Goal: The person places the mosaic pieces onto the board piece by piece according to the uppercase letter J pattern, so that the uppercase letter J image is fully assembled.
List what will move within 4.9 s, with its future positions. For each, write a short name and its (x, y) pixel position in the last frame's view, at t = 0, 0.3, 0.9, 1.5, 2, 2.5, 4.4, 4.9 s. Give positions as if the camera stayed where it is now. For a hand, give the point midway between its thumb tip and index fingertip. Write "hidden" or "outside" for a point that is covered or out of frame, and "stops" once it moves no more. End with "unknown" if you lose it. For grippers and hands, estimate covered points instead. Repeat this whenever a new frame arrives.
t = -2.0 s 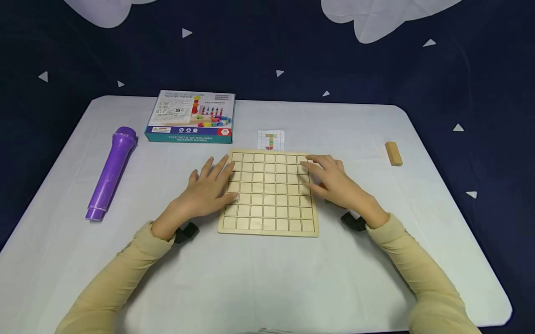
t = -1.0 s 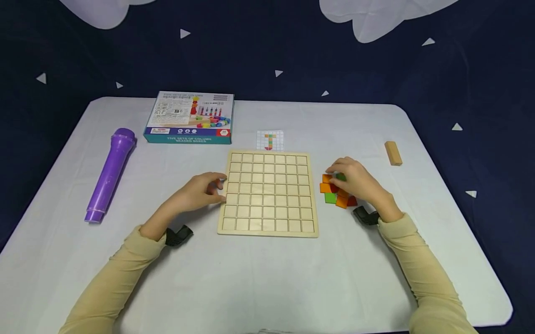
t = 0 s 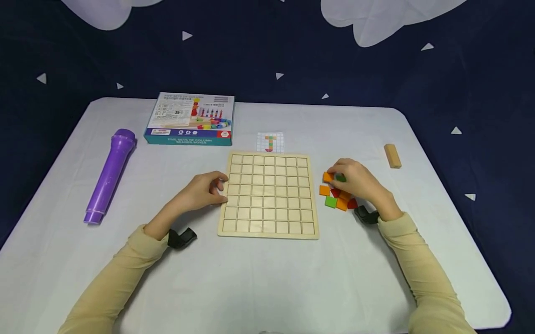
orange square tile: (328, 177) (320, 171) (299, 170) (281, 170) (269, 170) (262, 170) stops
right hand: (331, 178) (322, 173) (303, 170) (283, 170) (271, 171) (263, 171) (299, 168) (320, 171)

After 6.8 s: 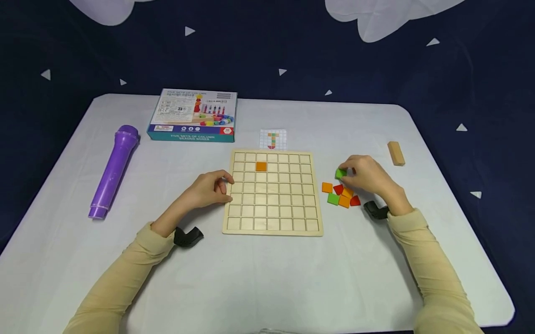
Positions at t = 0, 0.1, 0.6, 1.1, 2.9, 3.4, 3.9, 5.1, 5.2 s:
green square tile: (340, 173) (338, 173) (322, 169) (305, 169) (275, 166) stops
right hand: (343, 175) (341, 174) (324, 169) (306, 170) (274, 169) (272, 169) (284, 164) (324, 178) (326, 180)

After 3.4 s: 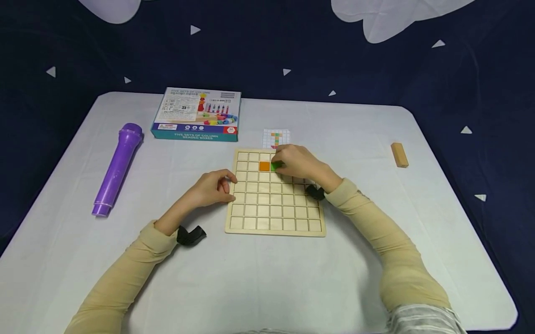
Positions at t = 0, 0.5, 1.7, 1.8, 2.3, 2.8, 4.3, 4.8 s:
orange square tile: (330, 188) (330, 188) (330, 188) (330, 188) (330, 188) (330, 188) (304, 170) (293, 168)
right hand: (275, 169) (287, 164) (328, 179) (330, 180) (334, 187) (334, 188) (307, 171) (296, 170)

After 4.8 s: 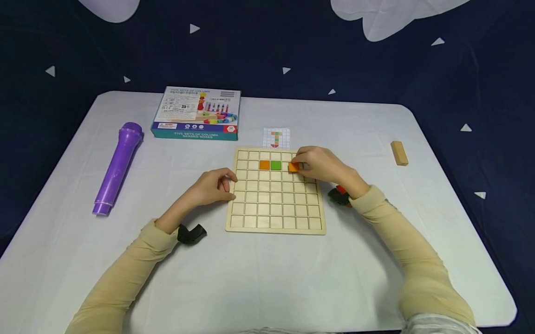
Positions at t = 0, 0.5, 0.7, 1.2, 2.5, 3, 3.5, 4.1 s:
right hand: (296, 168) (290, 167) (290, 167) (289, 167) (324, 174) (339, 180) (353, 187) (355, 191)

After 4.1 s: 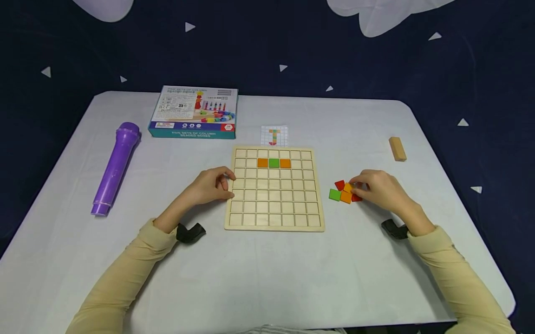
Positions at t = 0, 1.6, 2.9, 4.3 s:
orange square tile: (349, 187) (336, 172) (295, 172) (275, 173)
right hand: (353, 188) (340, 174) (296, 174) (278, 176)

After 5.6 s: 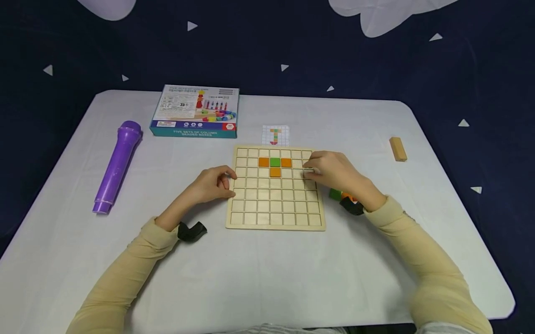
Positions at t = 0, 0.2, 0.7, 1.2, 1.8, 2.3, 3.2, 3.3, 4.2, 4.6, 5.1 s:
green square tile: (335, 194) (335, 194) (335, 194) (334, 194) (333, 193) (326, 188) (301, 182) (299, 182) (282, 183) (279, 183) (276, 183)
right hand: (306, 173) (313, 175) (327, 184) (336, 192) (336, 196) (328, 189) (304, 183) (302, 183) (284, 185) (281, 186) (277, 186)

